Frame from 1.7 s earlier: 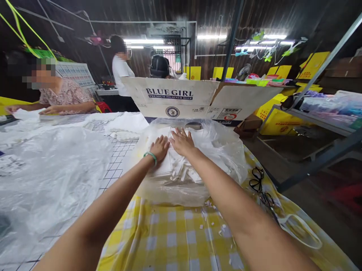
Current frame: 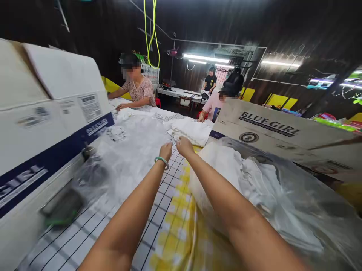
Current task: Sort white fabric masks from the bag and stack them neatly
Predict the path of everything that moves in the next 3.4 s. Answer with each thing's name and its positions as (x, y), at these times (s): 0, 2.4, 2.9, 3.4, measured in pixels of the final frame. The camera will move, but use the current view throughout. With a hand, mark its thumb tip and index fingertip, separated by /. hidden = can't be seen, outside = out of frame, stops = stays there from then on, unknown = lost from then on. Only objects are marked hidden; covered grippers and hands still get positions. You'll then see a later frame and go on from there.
large pile of white fabric pieces: hidden (154, 164) (142, 223) (136, 236)
right hand: (178, 142)/(179, 138) (168, 186)/(153, 181) outside outside

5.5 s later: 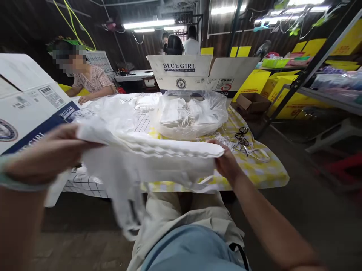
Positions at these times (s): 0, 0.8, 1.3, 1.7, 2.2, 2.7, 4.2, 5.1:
stack of white fabric pieces: (153, 158) (183, 160) (181, 160) (181, 160) (181, 158) (184, 158) (185, 158) (183, 154)
left hand: (113, 143)/(113, 142) (161, 154)/(157, 154) (160, 150)/(158, 152) (162, 149)/(159, 151) (161, 151)/(159, 151) (162, 151)/(162, 154) (161, 151)/(158, 152) (159, 151)/(159, 149)
right hand: (209, 149)/(206, 143) (208, 154)/(210, 152) (205, 147)/(207, 148) (206, 145)/(207, 147) (204, 150)/(204, 149) (206, 147)/(207, 147) (205, 147)/(208, 145) (165, 148)/(161, 145)

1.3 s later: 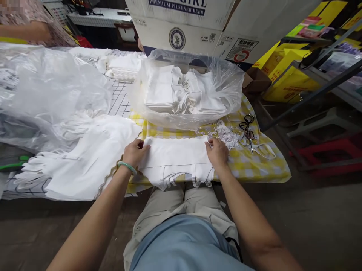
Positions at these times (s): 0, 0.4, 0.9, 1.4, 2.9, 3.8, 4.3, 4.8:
left hand: (149, 146)/(145, 147) (151, 144)/(147, 146) (149, 147)/(147, 146) (152, 149)/(151, 151) (149, 147)/(145, 147) (147, 148)/(147, 144) (144, 142)/(146, 142) (144, 141)/(145, 138)
right hand: (207, 142)/(209, 143) (209, 140)/(208, 141) (207, 147)/(206, 145) (208, 143)/(209, 142) (207, 143)/(210, 138) (156, 144)/(150, 139) (152, 138)/(151, 137) (153, 138)/(152, 135)

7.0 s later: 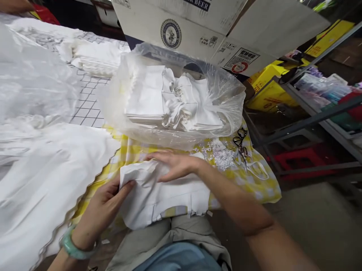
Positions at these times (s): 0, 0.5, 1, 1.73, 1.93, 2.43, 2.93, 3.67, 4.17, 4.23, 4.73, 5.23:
stack of white fabric pieces: (167, 190) (161, 191) (173, 203) (185, 63) (190, 86) (195, 107) (192, 110) (198, 105) stops
right hand: (156, 182)/(142, 165) (201, 172)/(197, 170) (283, 185)/(261, 164) (222, 97)/(220, 93) (207, 116)/(205, 113) (215, 117)/(210, 122) (212, 117)/(209, 123) (220, 108)/(218, 109) (175, 95)/(173, 85) (177, 99)/(173, 88) (160, 67)/(167, 74) (96, 147)/(105, 137)

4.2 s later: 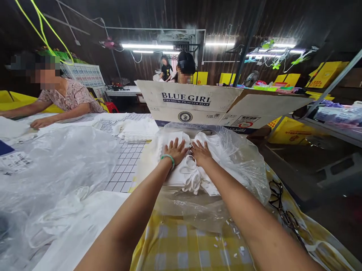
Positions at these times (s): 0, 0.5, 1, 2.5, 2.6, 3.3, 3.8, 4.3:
left hand: (186, 149)/(182, 142) (178, 228)/(177, 198) outside unknown
right hand: (193, 157)/(189, 148) (179, 144)/(184, 145) (120, 223)/(130, 208) unknown

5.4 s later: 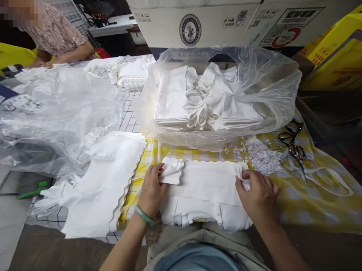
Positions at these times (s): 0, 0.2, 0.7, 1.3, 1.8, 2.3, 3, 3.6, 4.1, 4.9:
stack of white fabric pieces: (204, 190) (204, 189) (196, 190) (205, 190) (196, 193) hidden (202, 83) (174, 100) (175, 104) (181, 106)
left hand: (164, 181)/(166, 167) (164, 175)/(164, 160) (167, 172)/(164, 164) (172, 179)/(171, 176) (153, 194)/(154, 176) unknown
right hand: (240, 178)/(243, 178) (240, 176)/(244, 178) (235, 186)/(229, 182) (234, 175)/(241, 165) (246, 189)/(240, 180) unknown

